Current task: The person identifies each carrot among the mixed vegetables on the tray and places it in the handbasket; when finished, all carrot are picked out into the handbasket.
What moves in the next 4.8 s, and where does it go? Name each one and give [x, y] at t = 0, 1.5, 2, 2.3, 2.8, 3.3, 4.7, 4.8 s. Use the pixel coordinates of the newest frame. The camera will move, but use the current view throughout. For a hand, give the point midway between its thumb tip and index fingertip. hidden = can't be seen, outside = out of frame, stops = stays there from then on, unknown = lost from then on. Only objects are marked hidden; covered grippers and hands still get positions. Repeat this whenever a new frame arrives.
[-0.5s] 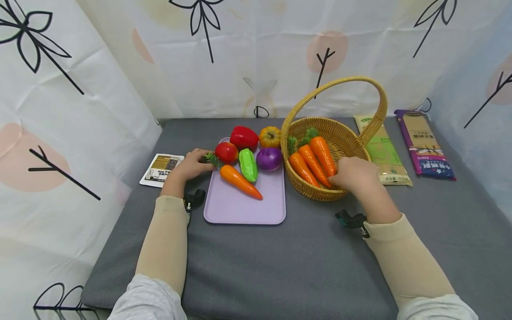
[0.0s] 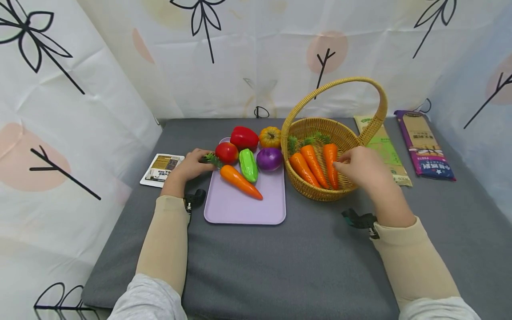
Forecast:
orange carrot with green top: [238, 180] [238, 180] [238, 180] [238, 180] [239, 183] [245, 196] [334, 132] [348, 128]
right hand: [336, 165] [277, 177] [255, 193] [254, 196] [257, 203] [263, 215] [352, 165] [367, 161]

